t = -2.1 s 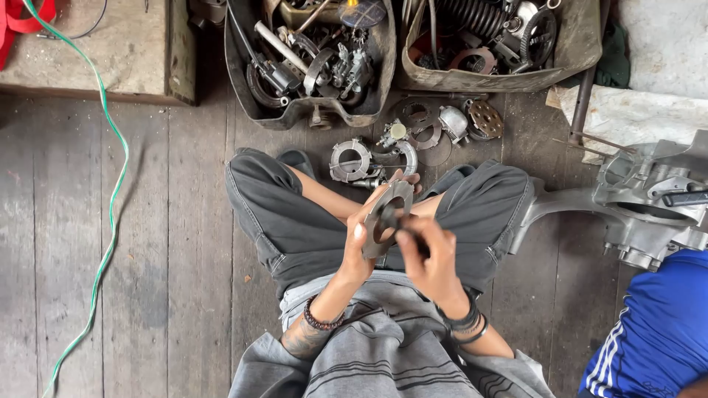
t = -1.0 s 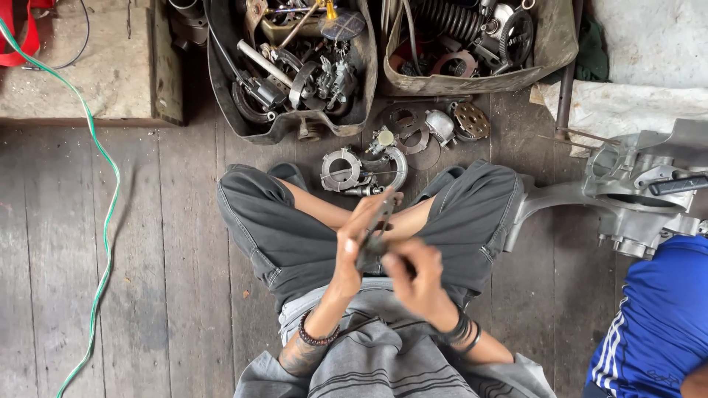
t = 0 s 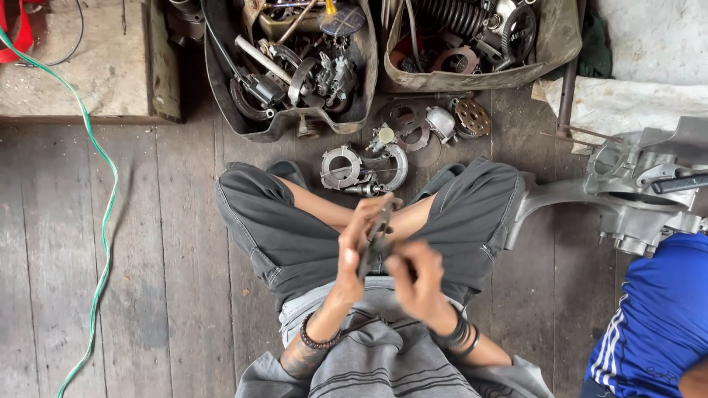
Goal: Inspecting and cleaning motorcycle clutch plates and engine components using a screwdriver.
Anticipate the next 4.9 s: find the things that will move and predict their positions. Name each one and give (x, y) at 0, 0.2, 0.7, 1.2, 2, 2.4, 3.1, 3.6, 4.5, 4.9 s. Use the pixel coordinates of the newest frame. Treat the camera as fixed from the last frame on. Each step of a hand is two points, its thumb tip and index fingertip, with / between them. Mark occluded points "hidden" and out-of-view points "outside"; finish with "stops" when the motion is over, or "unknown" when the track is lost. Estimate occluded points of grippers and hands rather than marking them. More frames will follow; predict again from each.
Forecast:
grey metal clutch plate ring: (376, 237) (378, 237) (376, 237) (362, 228) (337, 227) (351, 229) (343, 234) (343, 233) (379, 231) (374, 232)
small black cleaning brush: (396, 256) (406, 231) (395, 244) (376, 241) (389, 231) (396, 220) (389, 234) (391, 239) (417, 218) (403, 234)
left hand: (349, 256)/(396, 202) (353, 251)/(396, 210) (348, 249)/(391, 207) (323, 231)/(378, 193) (314, 235)/(345, 182) (329, 240)/(355, 184) (324, 254)/(345, 191) (323, 254)/(343, 189) (364, 272)/(392, 208) (360, 256)/(399, 199)
right hand: (394, 253)/(389, 257) (403, 237)/(406, 231) (392, 248)/(395, 241) (372, 248)/(373, 243) (386, 238)/(382, 226) (392, 225)/(391, 217) (385, 240)/(384, 230) (388, 245)/(389, 238) (421, 218)/(413, 219) (395, 236)/(390, 237)

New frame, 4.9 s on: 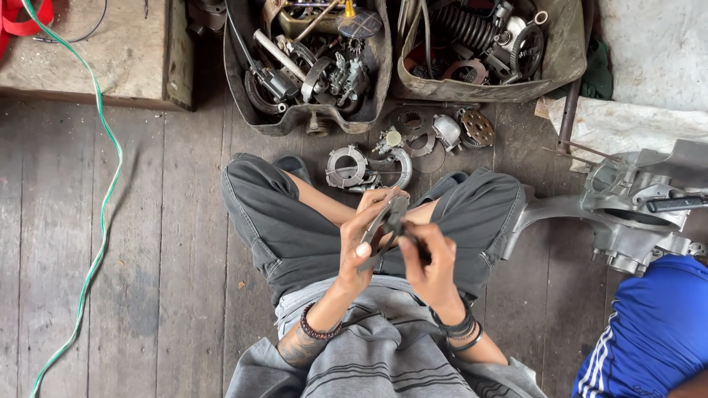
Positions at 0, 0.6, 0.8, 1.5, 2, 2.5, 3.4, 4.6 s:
grey metal clutch plate ring: (383, 230) (379, 225) (382, 226) (373, 229) (385, 235) (380, 236) (377, 230) (365, 222)
small black cleaning brush: (409, 234) (405, 225) (399, 245) (388, 262) (418, 218) (408, 228) (404, 223) (393, 252)
left hand: (370, 252)/(407, 200) (371, 247)/(397, 194) (370, 246)/(402, 198) (356, 242)/(389, 202) (366, 246)/(404, 205) (362, 248)/(398, 200) (362, 237)/(394, 190) (348, 219)/(368, 177)
right hand: (401, 236)/(396, 237) (403, 234)/(400, 210) (396, 249)/(394, 234) (386, 267)/(384, 251) (420, 223)/(418, 204) (405, 238)/(407, 217) (402, 235)/(403, 213) (394, 259)/(381, 243)

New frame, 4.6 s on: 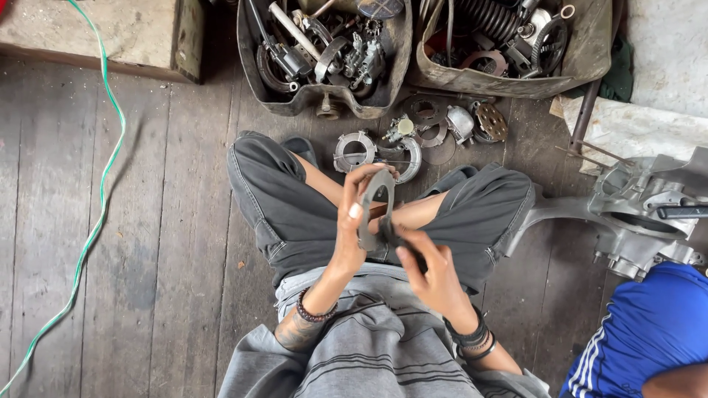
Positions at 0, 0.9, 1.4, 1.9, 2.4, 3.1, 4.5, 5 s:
grey metal clutch plate ring: (376, 209) (378, 216) (371, 212) (364, 209) (385, 222) (396, 224) (378, 209) (362, 204)
small black cleaning brush: (400, 241) (400, 249) (385, 249) (381, 254) (394, 252) (396, 264) (400, 243) (429, 245)
left hand: (360, 205)/(382, 163) (363, 208)/(382, 181) (349, 205)/(367, 176) (343, 200)/(360, 173) (366, 210)/(387, 187) (386, 205)/(416, 191) (349, 193)/(389, 168) (325, 191)/(367, 160)
right hand: (401, 249)/(390, 232) (398, 255)/(391, 232) (393, 260)/(383, 234) (389, 266)/(380, 241) (397, 260)/(386, 234) (392, 270)/(386, 248) (405, 260)/(405, 230) (422, 263)/(420, 238)

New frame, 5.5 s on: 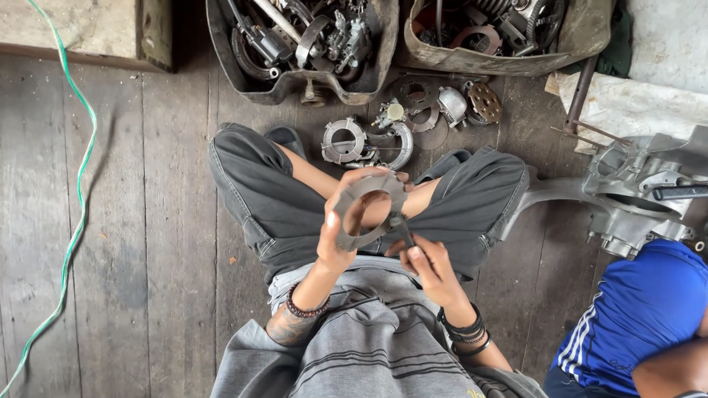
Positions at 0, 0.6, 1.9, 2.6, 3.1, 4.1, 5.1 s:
grey metal clutch plate ring: (367, 211) (345, 206) (345, 208) (366, 230) (377, 239) (380, 222) (381, 220)
small black cleaning brush: (405, 233) (411, 232) (425, 229) (432, 204) (419, 229) (402, 234) (402, 234)
left hand: (331, 216)/(387, 175) (292, 213)/(370, 165) (302, 217)/(383, 176) (321, 254)/(387, 194) (360, 299)/(400, 192) (381, 286)/(404, 182) (371, 286)/(404, 182)
right hand: (414, 245)/(390, 255) (422, 239)/(408, 266) (428, 233)/(410, 245) (438, 211)/(418, 230) (431, 239)/(397, 259) (401, 238)/(397, 246) (404, 240)/(392, 250)

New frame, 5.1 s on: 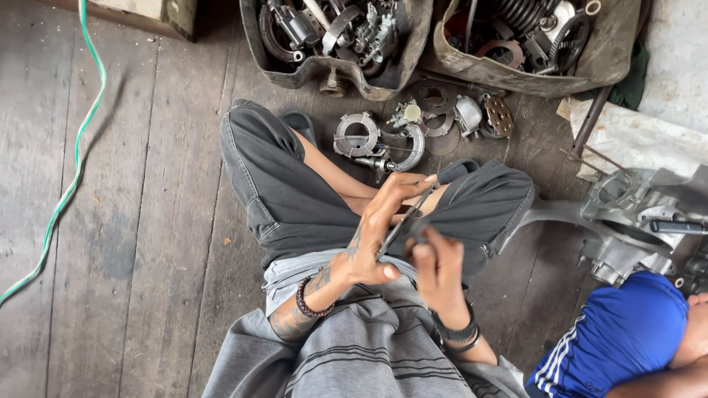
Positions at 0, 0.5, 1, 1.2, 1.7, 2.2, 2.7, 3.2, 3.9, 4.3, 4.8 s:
grey metal clutch plate ring: (406, 219) (397, 216) (358, 193) (364, 194) (392, 195) (390, 196) (396, 204) (398, 194) (376, 155) (418, 161) (424, 173)
small black cleaning brush: (418, 235) (405, 243) (422, 214) (470, 214) (499, 201) (479, 198) (443, 214) (416, 210) (406, 146) (433, 146) (423, 171)
left hand: (393, 283)/(431, 184) (392, 272)/(419, 175) (325, 194)/(369, 136) (333, 188)/(375, 138) (366, 189)/(400, 142) (363, 191)/(398, 145) (368, 190)/(413, 157) (378, 174)/(415, 163) (355, 135)/(383, 137) (415, 170)/(433, 127) (422, 209)/(442, 124)
right hand: (422, 241)/(404, 251) (409, 244)/(405, 267) (423, 206)/(423, 213) (458, 202)/(450, 186) (484, 189)/(486, 170) (459, 180)/(466, 160) (466, 213)/(450, 186) (425, 223)/(427, 223) (415, 163)/(410, 178) (440, 156)/(428, 141) (433, 187)/(420, 175)

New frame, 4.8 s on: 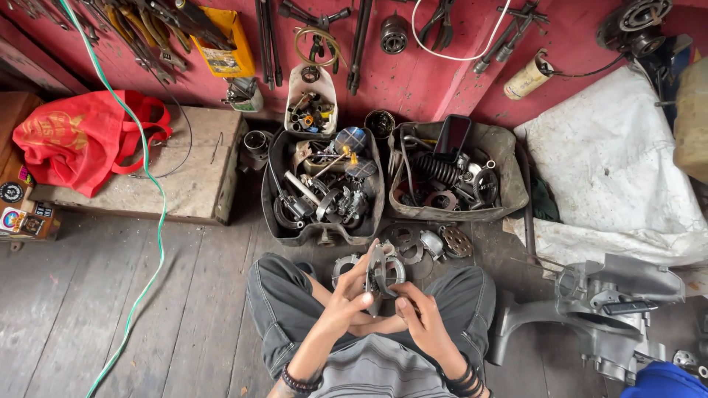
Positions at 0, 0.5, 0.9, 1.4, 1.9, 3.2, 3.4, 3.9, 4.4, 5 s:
grey metal clutch plate ring: (374, 279) (370, 283) (369, 279) (388, 288) (373, 281) (386, 287) (389, 287) (393, 295) (392, 298) (384, 286)
small black cleaning brush: (388, 289) (393, 285) (389, 289) (404, 259) (390, 282) (403, 265) (405, 260) (407, 263) (405, 266) (395, 276)
left hand: (373, 299)/(383, 249) (379, 322)/(376, 247) (382, 321)/(370, 239) (399, 340)/(388, 252) (389, 326)/(375, 242) (397, 335)/(390, 249) (399, 334)/(395, 251) (405, 343)/(400, 256) (401, 348)/(402, 262) (398, 330)/(388, 247)
right hand: (398, 300)/(388, 293) (399, 292)/(389, 283) (396, 294)/(387, 288) (410, 272)/(400, 268) (396, 288)/(386, 283) (408, 278)/(398, 274) (411, 272)/(398, 267) (415, 277)/(404, 272) (411, 281)/(401, 278) (405, 293)/(400, 267)

